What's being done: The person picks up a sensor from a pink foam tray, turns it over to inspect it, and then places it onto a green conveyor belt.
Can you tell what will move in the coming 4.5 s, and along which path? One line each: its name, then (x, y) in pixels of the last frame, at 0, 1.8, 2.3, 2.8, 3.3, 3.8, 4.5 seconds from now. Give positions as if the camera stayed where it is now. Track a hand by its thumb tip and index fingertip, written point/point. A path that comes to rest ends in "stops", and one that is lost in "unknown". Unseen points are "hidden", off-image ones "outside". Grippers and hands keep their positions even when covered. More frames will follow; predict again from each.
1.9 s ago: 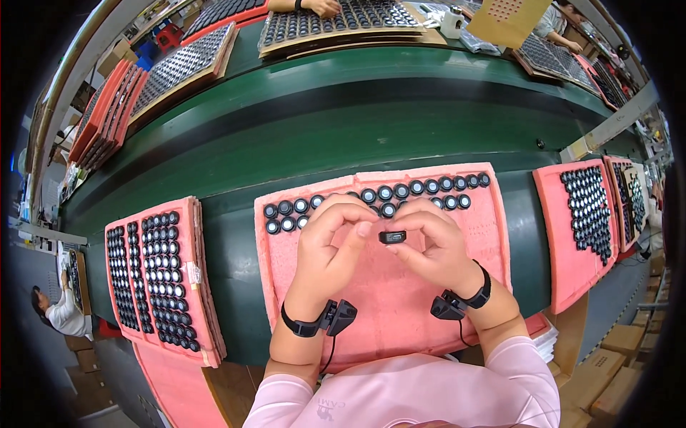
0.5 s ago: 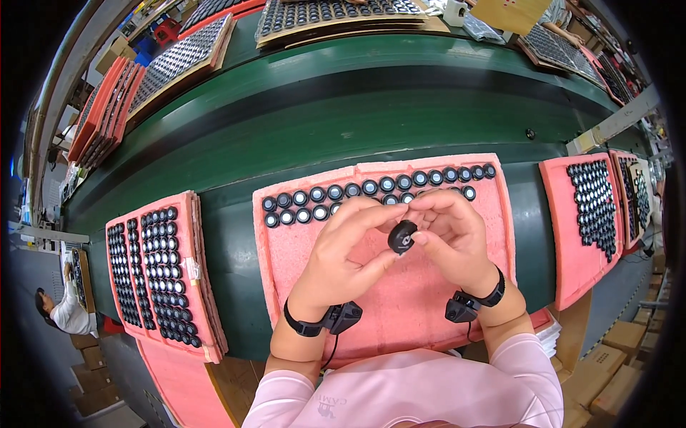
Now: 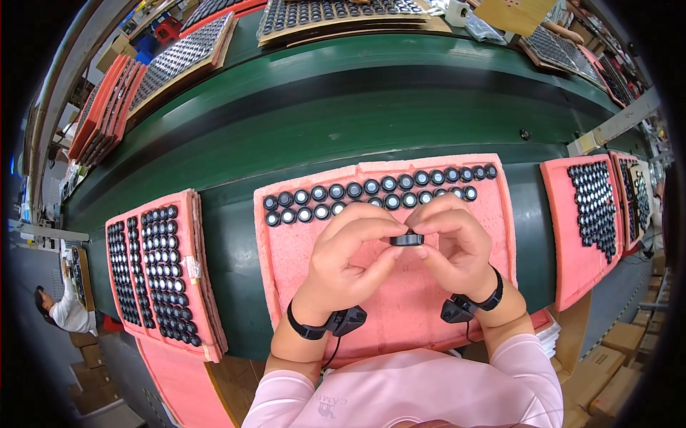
round black sensor: (406, 239) (403, 235) (403, 236) (421, 210) (491, 194) (485, 193) (485, 193)
round black sensor: (524, 135) (524, 135) (524, 135) (524, 135) (524, 135) (524, 135) (395, 168)
left hand: (397, 246)/(400, 224) (394, 231)/(382, 238) (394, 231)/(382, 238) (395, 219)/(388, 208) (390, 216)/(385, 202) (388, 213)/(382, 201) (382, 211)/(373, 194)
right hand: (410, 250)/(414, 227) (394, 251)/(412, 212) (394, 250)/(412, 216) (418, 215)/(417, 197) (491, 196)/(491, 185) (485, 168)/(485, 158) (401, 162)/(391, 151)

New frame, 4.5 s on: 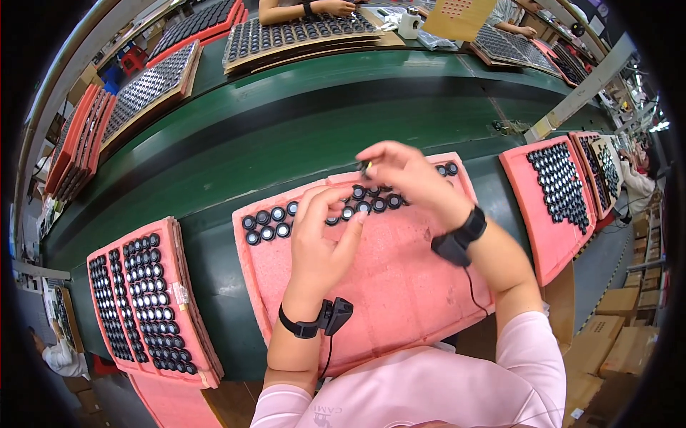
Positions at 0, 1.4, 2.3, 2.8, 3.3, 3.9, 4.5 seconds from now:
round black sensor: (366, 169) (381, 213) (374, 217) (436, 189) (461, 185) (458, 178) (458, 178)
left hand: (358, 212)/(348, 197) (358, 230)/(357, 211) (371, 233)/(367, 222) (405, 237)/(398, 237) (412, 251)/(404, 246) (406, 262)/(397, 252) (407, 266)/(400, 249)
right hand: (369, 169)/(359, 160) (377, 244)/(380, 206) (375, 234)/(376, 216) (438, 195)/(439, 183) (467, 192)/(469, 187) (527, 122)/(530, 118) (527, 131)/(530, 126)

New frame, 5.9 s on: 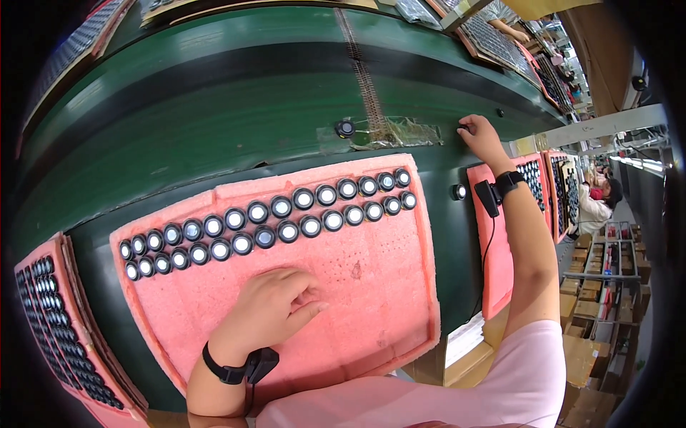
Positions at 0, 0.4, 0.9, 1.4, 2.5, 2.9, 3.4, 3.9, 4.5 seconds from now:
round black sensor: (463, 128) (416, 157) (278, 245) (203, 279) (228, 333) (223, 339) (223, 336) (230, 339) (231, 339)
round black sensor: (344, 128) (344, 128) (311, 132) (222, 242) (265, 361) (270, 347) (265, 349) (272, 352) (275, 351)
left hand: (319, 307)/(315, 290) (321, 285)/(321, 270) (285, 254)/(286, 237) (213, 292)/(204, 270) (236, 354)/(225, 340) (232, 360)/(186, 333) (232, 357)/(192, 332) (240, 354)/(212, 329) (234, 351)/(218, 335)
right hand: (459, 132)/(461, 122) (329, 288)/(312, 268) (317, 136)/(303, 126) (212, 213)/(206, 197) (276, 345)/(267, 341) (279, 330)/(286, 330) (271, 336)/(274, 332) (277, 341)/(291, 325) (272, 338)/(272, 328)

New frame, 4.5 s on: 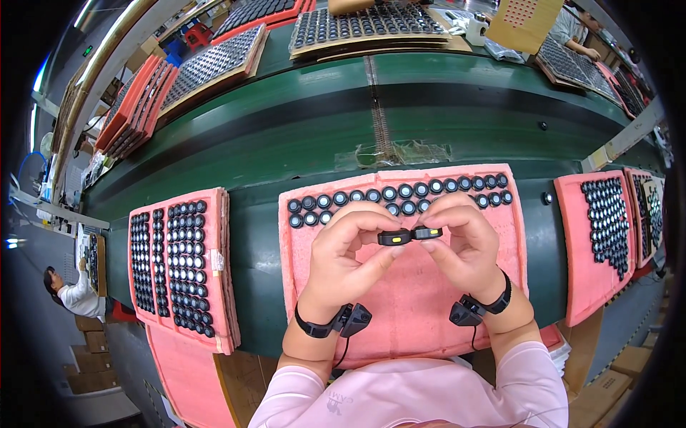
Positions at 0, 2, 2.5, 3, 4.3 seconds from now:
round black sensor: (394, 236) (298, 247) (298, 245) (299, 239) (299, 239)
round black sensor: (427, 232) (325, 245) (315, 240) stops
left hand: (394, 246)/(394, 222) (297, 248)/(301, 239) (305, 253)/(294, 235) (306, 260)/(293, 241) (292, 250)/(286, 239)
right hand: (420, 241)/(427, 222) (339, 241)/(335, 235) (336, 251)/(331, 243) (338, 261)/(336, 254) (347, 257)/(346, 253)

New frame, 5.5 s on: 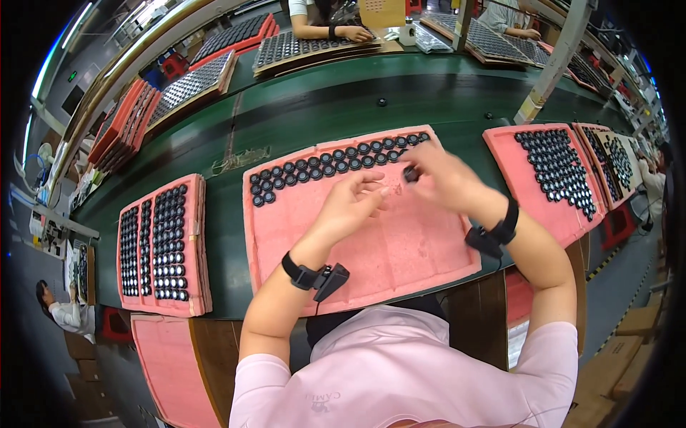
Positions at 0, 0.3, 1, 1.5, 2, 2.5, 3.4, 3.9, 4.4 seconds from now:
round black sensor: (411, 173) (338, 216) (267, 281) (309, 216) (319, 213) (327, 209) (328, 209) (330, 217) (327, 211)
round black sensor: (382, 103) (382, 103) (368, 104) (331, 170) (335, 182) (340, 194) (341, 197) stops
left hand: (386, 191)/(387, 187) (337, 208)/(341, 197) (272, 288)/(268, 273) (316, 225)/(311, 210) (328, 213)/(326, 200) (332, 221)/(328, 203) (335, 222)/(328, 205) (333, 227)/(331, 210) (333, 224)/(328, 201)
right hand: (413, 184)/(407, 162) (366, 203)/(351, 184) (375, 109)/(369, 102) (344, 164)/(338, 166) (351, 209)/(347, 197) (351, 218)/(344, 200) (350, 219)/(348, 199) (353, 221)/(348, 205) (350, 225)/(346, 198)

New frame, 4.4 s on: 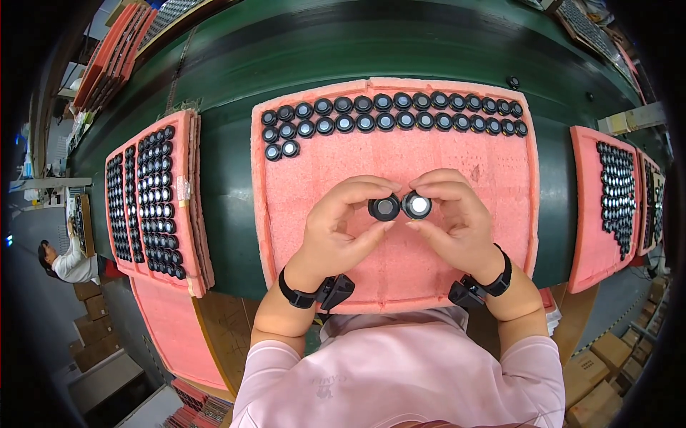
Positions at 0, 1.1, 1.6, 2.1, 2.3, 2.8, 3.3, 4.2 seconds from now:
round black sensor: (384, 205) (334, 156) (318, 157) (310, 150) stops
round black sensor: (417, 203) (400, 188) (344, 155) (334, 149) (331, 145) stops
round black sensor: (512, 82) (512, 82) (512, 82) (512, 82) (512, 82) (455, 72) (401, 70) (398, 201)
left hand: (388, 222)/(389, 192) (343, 169)/(342, 155) (321, 163)/(315, 150) (314, 157)/(305, 143) (314, 156)/(307, 142) (374, 197)/(376, 181) (380, 197)/(380, 184) (387, 204)/(383, 187)
right hand: (410, 225)/(417, 191) (404, 199)/(403, 185) (353, 159)/(352, 148) (350, 153)/(346, 147) (348, 151)/(343, 146) (414, 71)/(417, 59) (410, 83)/(414, 69) (399, 210)/(398, 195)

